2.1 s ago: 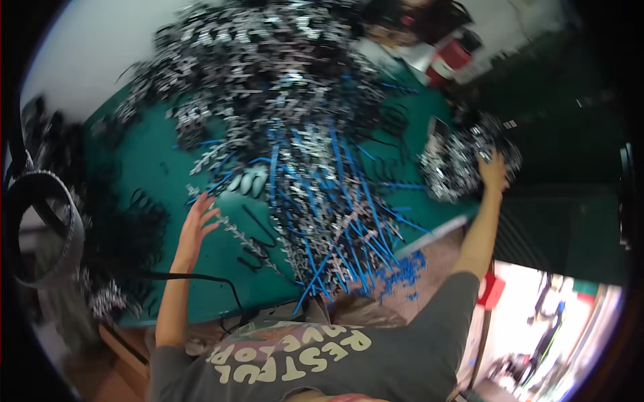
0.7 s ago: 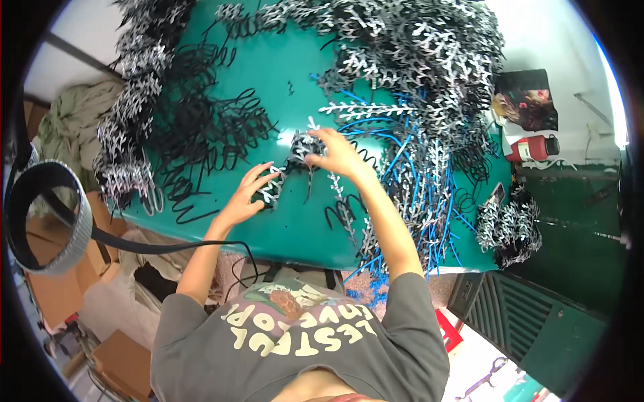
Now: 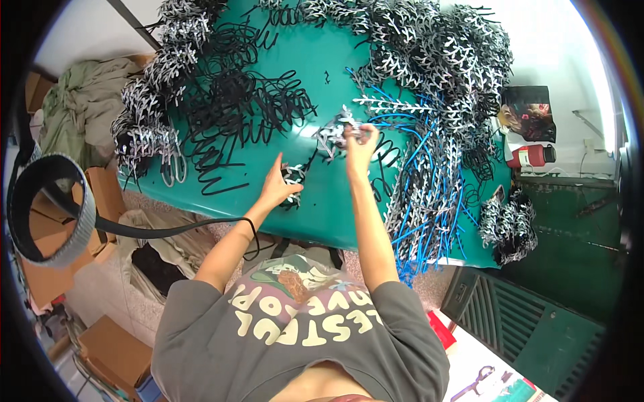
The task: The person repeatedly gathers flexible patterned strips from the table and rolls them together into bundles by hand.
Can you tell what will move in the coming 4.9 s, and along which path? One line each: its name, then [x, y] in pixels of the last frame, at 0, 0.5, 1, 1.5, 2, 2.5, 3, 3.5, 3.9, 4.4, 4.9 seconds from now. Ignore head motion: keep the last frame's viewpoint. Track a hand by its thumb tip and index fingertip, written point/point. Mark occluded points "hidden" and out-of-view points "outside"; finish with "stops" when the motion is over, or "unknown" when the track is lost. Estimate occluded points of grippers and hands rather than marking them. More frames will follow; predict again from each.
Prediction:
bundle of silver-black leaf strips: [293, 185] [301, 175] [295, 183] [288, 191] [291, 164] [288, 158] [289, 148] [294, 161] [314, 168] [310, 154] [308, 157]
coiled silver-black leaf strip: [337, 135] [362, 180] [341, 182] [341, 187] [334, 179] [360, 184] [338, 167] [338, 181] [341, 174] hidden hidden
left hand: [299, 188]/[279, 153] [289, 178]/[309, 147] [279, 191]/[296, 129] [284, 195]/[296, 159] [283, 157]/[303, 134] [277, 153]/[296, 128] [270, 136]/[297, 139] [281, 139]/[299, 115] [297, 144]/[314, 118] [286, 116]/[312, 110] [302, 142]/[299, 107]
right hand: [345, 131]/[360, 126] [377, 174]/[394, 154] [357, 176]/[366, 155] [359, 177]/[367, 155] [360, 176]/[375, 141] [360, 185]/[402, 152] [325, 183]/[369, 137] [340, 167]/[344, 144] [342, 154]/[353, 136] [324, 152]/[334, 127] [315, 156]/[342, 128]

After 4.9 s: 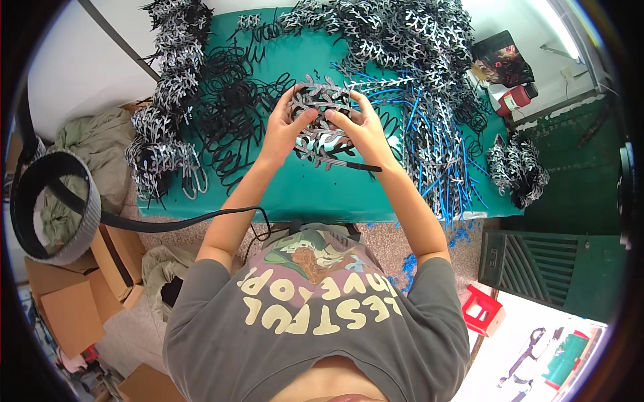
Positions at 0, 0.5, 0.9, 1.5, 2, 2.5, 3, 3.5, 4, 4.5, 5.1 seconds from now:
bundle of silver-black leaf strips: [322, 123] [323, 119] [298, 116] [302, 134] [299, 148] [282, 156] [234, 137] [242, 136] [262, 142] [264, 142] [275, 137]
coiled silver-black leaf strip: hidden hidden [349, 139] [326, 103] [347, 109] [309, 118] [321, 90] [275, 65] [281, 63] stops
coiled silver-black leaf strip: hidden hidden hidden hidden hidden hidden hidden hidden [364, 44] [373, 42] [378, 66]
left hand: [314, 109]/[304, 87] [302, 108]/[310, 92] [294, 126]/[286, 94] [291, 114]/[293, 105] [300, 135]/[299, 115] [286, 141]/[286, 123] [214, 125]/[234, 114] [219, 124]/[246, 111] [238, 131]/[267, 127] [246, 127]/[271, 128] [257, 119]/[284, 121]
right hand: [328, 114]/[343, 96] [329, 120]/[349, 96] [354, 122]/[347, 104] [314, 118]/[354, 89] [368, 110]/[365, 105] [333, 109]/[328, 106] [339, 82]/[333, 81] [271, 74]/[276, 60] [367, 46]/[369, 29] [387, 37]/[392, 33] [392, 69]/[390, 62]

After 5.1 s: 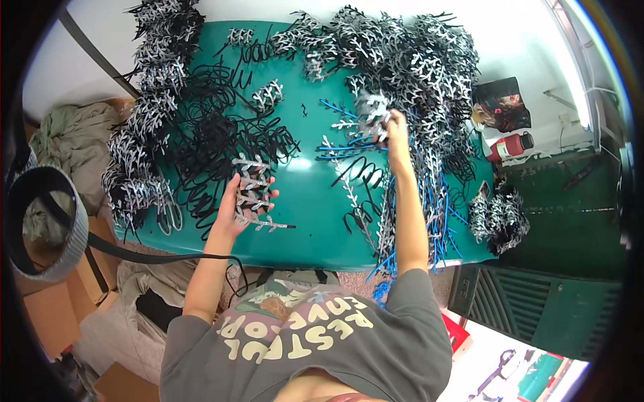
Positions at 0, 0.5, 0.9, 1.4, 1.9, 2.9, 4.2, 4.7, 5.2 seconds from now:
bundle of silver-black leaf strips: [253, 192] [274, 199] [274, 217] [314, 208] [343, 201] [351, 199] [398, 217] [383, 186] [377, 211]
coiled silver-black leaf strip: [373, 116] [312, 198] [311, 218] [347, 208] hidden hidden hidden hidden hidden
coiled silver-black leaf strip: hidden hidden hidden hidden hidden hidden [353, 88] [353, 144] [331, 195]
left hand: [234, 172]/[263, 173] [254, 177]/[282, 179] [252, 189]/[275, 191] [280, 181]/[308, 178] [327, 184]/[334, 164] [336, 175]/[350, 163] [349, 90]/[335, 88] [339, 169]/[342, 166] [306, 196]/[309, 153]
right hand: [389, 122]/[387, 111] [303, 216]/[330, 175] [300, 229]/[320, 196] [335, 204]/[345, 189] [354, 195]/[361, 178] [357, 201]/[372, 169] [396, 216]/[404, 208] [404, 181]/[376, 163] [408, 204]/[360, 182]

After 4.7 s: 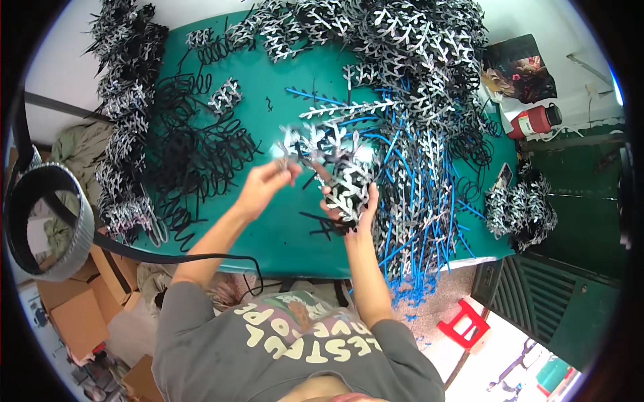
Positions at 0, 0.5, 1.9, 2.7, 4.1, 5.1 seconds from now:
bundle of silver-black leaf strips: [351, 191] [319, 236] [284, 209] [343, 198] [314, 231] [231, 231]
coiled silver-black leaf strip: [307, 144] [263, 219] hidden hidden hidden hidden
coiled silver-black leaf strip: hidden hidden hidden [276, 43] [237, 224] [160, 260]
left hand: [290, 176]/[297, 171] [225, 226]/[238, 170] [256, 207]/[255, 157] [296, 116]/[301, 111] [246, 204]/[256, 174] [189, 228]/[197, 189]
right hand: [377, 182]/[344, 161] [362, 227]/[293, 201] [276, 215]/[308, 178] [342, 197]/[358, 177] [307, 243]/[318, 189] [225, 235]/[251, 199]

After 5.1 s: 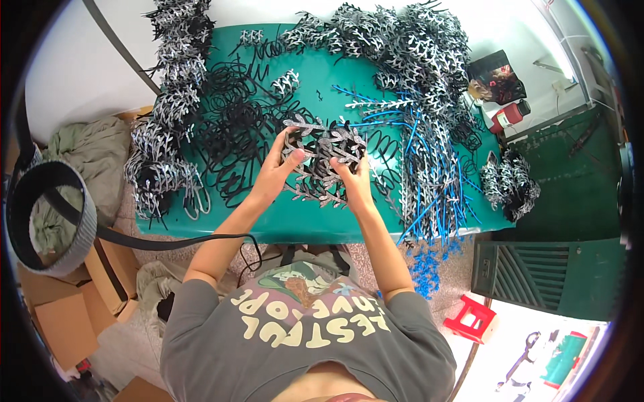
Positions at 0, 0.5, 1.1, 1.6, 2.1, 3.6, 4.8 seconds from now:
bundle of silver-black leaf strips: [332, 161] [336, 145] [349, 126] [323, 130] [317, 112] [406, 130] [320, 191]
coiled silver-black leaf strip: hidden hidden hidden hidden hidden [323, 55] [276, 191]
left hand: [302, 149]/[297, 130] [310, 118]/[317, 114] [334, 149]/[322, 127] [320, 124]/[307, 115] [294, 104]/[318, 112] [325, 41]/[334, 52] [239, 175]/[254, 164]
right hand: [330, 161]/[344, 140] [337, 136]/[347, 125] [360, 110]/[356, 108] [333, 114]/[340, 110] [374, 127]/[364, 118] [409, 132]/[416, 122] [323, 186]/[325, 180]

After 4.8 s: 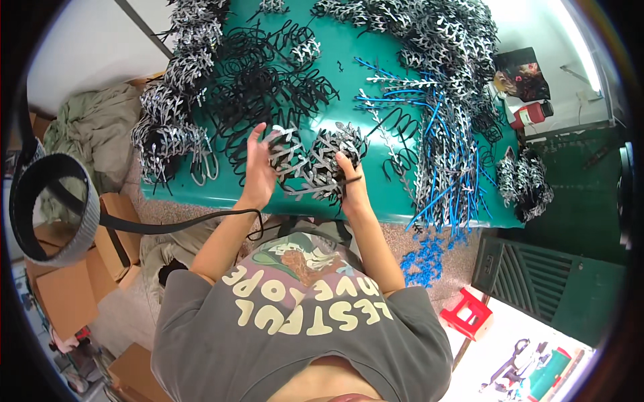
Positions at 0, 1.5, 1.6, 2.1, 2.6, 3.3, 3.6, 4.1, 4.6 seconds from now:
bundle of silver-black leaf strips: [334, 161] [355, 138] [356, 137] [351, 131] [349, 133] [314, 111] [291, 107] [302, 114] [414, 147]
coiled silver-black leaf strip: [288, 157] [320, 132] [323, 131] hidden hidden hidden hidden hidden hidden
left hand: [249, 137]/[266, 128] [337, 116]/[335, 80] [340, 117]/[339, 84] [329, 100]/[331, 72] [325, 92]/[341, 88] [304, 109]/[317, 90] [258, 101]/[309, 71] [272, 102]/[317, 85] [389, 127]/[395, 121]
right hand: [337, 156]/[340, 150] [355, 142]/[379, 111] [357, 140]/[381, 110] [352, 138]/[380, 107] [339, 139]/[370, 104] [427, 117]/[412, 94] [382, 174]/[378, 141] [374, 178]/[371, 167] [400, 171]/[432, 150]

